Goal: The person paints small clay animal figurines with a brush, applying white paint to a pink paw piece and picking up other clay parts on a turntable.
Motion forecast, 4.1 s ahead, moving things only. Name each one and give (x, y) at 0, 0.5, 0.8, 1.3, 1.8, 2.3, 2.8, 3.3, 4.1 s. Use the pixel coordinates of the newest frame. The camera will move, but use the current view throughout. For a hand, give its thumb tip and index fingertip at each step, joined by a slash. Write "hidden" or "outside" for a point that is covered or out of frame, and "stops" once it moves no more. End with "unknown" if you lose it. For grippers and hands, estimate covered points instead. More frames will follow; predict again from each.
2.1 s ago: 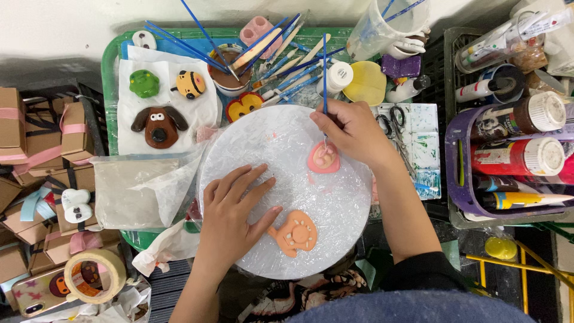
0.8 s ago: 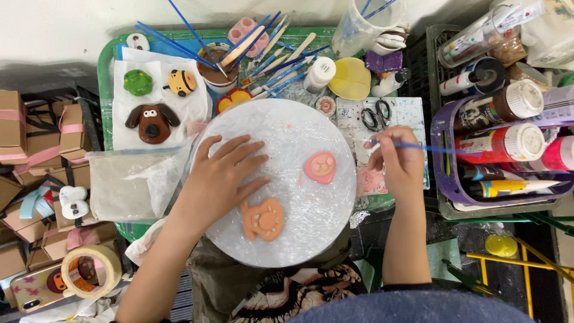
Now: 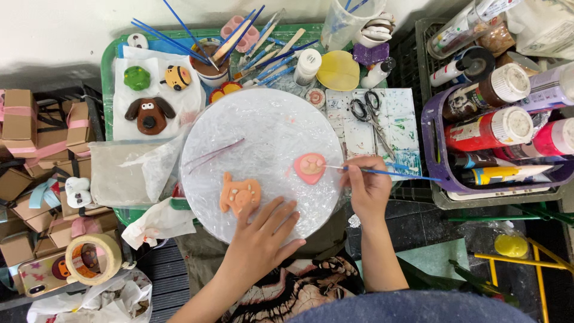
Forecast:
thin blue paintbrush: (384, 172) (371, 176) (346, 169) (340, 167) (378, 179) (353, 253) (346, 253) (342, 248) (356, 248)
left hand: (301, 243)/(292, 216) (265, 235)/(254, 228) (259, 231)/(250, 225) (256, 229)/(248, 226) (251, 228)/(244, 226) (255, 224)/(249, 225) stops
right hand: (353, 166)/(354, 166) (342, 180)/(337, 183) (317, 184)/(317, 187) (310, 183)/(311, 182) (341, 177)/(338, 177) (322, 222)/(331, 226) (317, 223)/(328, 226) (316, 220)/(327, 224) (329, 216)/(339, 218)

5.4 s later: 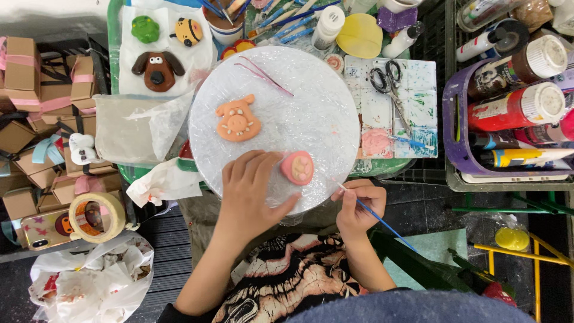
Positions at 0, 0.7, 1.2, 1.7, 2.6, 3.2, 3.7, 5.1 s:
thin blue paintbrush: (376, 215) (374, 213) (347, 216) (328, 224) (322, 225) (351, 213) (326, 222) (345, 214)
left hand: (291, 193)/(277, 156) (296, 187)/(278, 153) (293, 188)/(276, 155) (295, 189)/(275, 157) (302, 186)/(276, 159) stops
right hand: (350, 190)/(357, 192) (343, 193)/(349, 193) (325, 195)/(322, 188) (312, 193)/(313, 188) (308, 192)/(308, 191) (333, 193)/(328, 188) (313, 192)/(317, 188) (328, 193)/(324, 190)

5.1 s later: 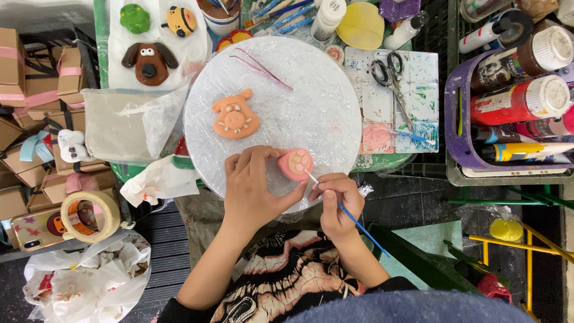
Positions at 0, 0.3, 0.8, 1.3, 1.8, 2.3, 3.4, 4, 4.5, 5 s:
thin blue paintbrush: (346, 212) (349, 215) (352, 213) (351, 211) (345, 215) (347, 214) (346, 216) (349, 213) (350, 212) (382, 198)
right hand: (329, 190)/(325, 186) (333, 191)/(326, 189) (337, 190)/(329, 186) (335, 187)/(328, 185) (325, 194)/(320, 191) (332, 191)/(326, 187) (328, 191)/(323, 187) (334, 189)/(326, 188) (333, 188)/(325, 186) (378, 177)/(365, 176)

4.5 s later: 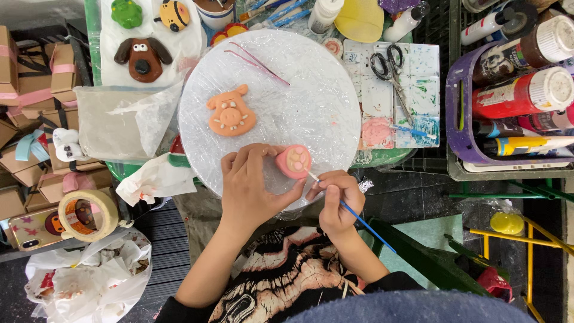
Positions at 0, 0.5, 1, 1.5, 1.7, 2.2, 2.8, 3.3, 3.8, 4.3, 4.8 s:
thin blue paintbrush: (351, 211) (383, 196) (379, 197) (393, 186) (395, 176) (388, 167) (387, 165) (396, 160) (407, 154) (383, 157) (371, 182)
left hand: (301, 180)/(273, 153) (294, 184)/(282, 151) (296, 186)/(283, 152) (290, 188)/(285, 157) (291, 187)/(282, 150) (294, 188)/(277, 150) (295, 185)/(274, 145) (299, 188)/(275, 151) (295, 185)/(276, 148) (295, 183)/(272, 145) (289, 180)/(279, 148)
right hand: (334, 186)/(326, 184) (379, 175)/(366, 174) (372, 174)/(364, 170) (367, 172)/(366, 170) (375, 166)/(368, 170) (360, 161)/(356, 164) (359, 152)/(356, 147) (383, 149)/(376, 153) (391, 146)/(383, 149) (365, 155)/(360, 155) (345, 172)/(344, 168)

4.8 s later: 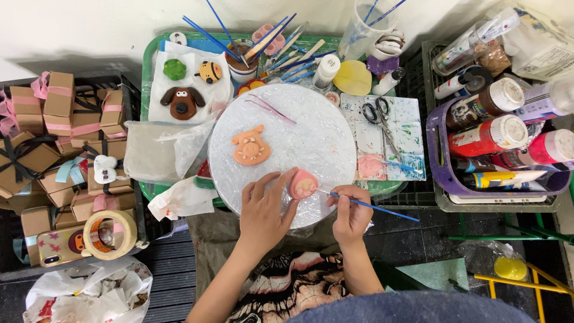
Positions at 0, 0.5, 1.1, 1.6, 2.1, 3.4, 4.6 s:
thin blue paintbrush: (368, 205) (367, 211) (388, 214) (352, 217) (354, 200) (349, 206) (400, 207)
left hand: (296, 200)/(289, 171) (295, 201)/(290, 172) (296, 200)/(291, 172) (298, 205)/(282, 167) (301, 213)/(283, 173) (309, 201)/(286, 159) (299, 211)/(283, 169)
right hand: (344, 197)/(343, 194) (343, 200)/(343, 196) (368, 201)/(367, 197) (344, 198)/(337, 197) (346, 192)/(346, 188) (342, 191)/(343, 185) (389, 196)/(371, 195)

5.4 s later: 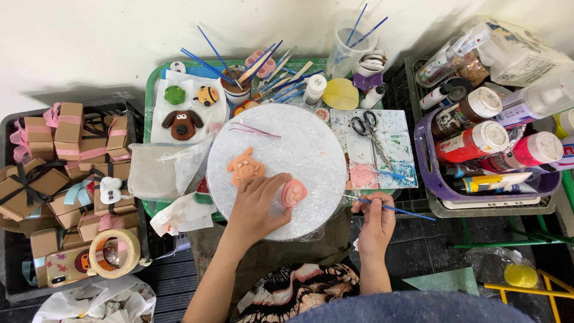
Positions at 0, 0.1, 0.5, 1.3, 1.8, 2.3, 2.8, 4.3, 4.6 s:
thin blue paintbrush: (388, 207) (388, 207) (385, 206) (383, 205) (385, 205) (384, 203) (383, 204) (342, 193) (320, 168)
pink clay paw: (293, 193) (289, 191) (271, 191) (278, 193) (289, 207) (291, 208) (288, 203) (282, 206) (273, 206)
left hand: (288, 210)/(286, 176) (285, 207)/(279, 177) (280, 204)/(249, 180) (285, 209)/(267, 178) (299, 222)/(273, 192) (294, 224)/(275, 184) (292, 216)/(275, 191) (291, 216)/(275, 193) (282, 216)/(267, 191)
right hand: (378, 201)/(370, 200) (377, 200)/(369, 199) (373, 199)/(365, 197) (371, 198)/(364, 197) (374, 198)/(368, 197) (372, 198)/(366, 196) (370, 198)/(364, 196) (334, 187)/(329, 173) (321, 165)/(311, 146)

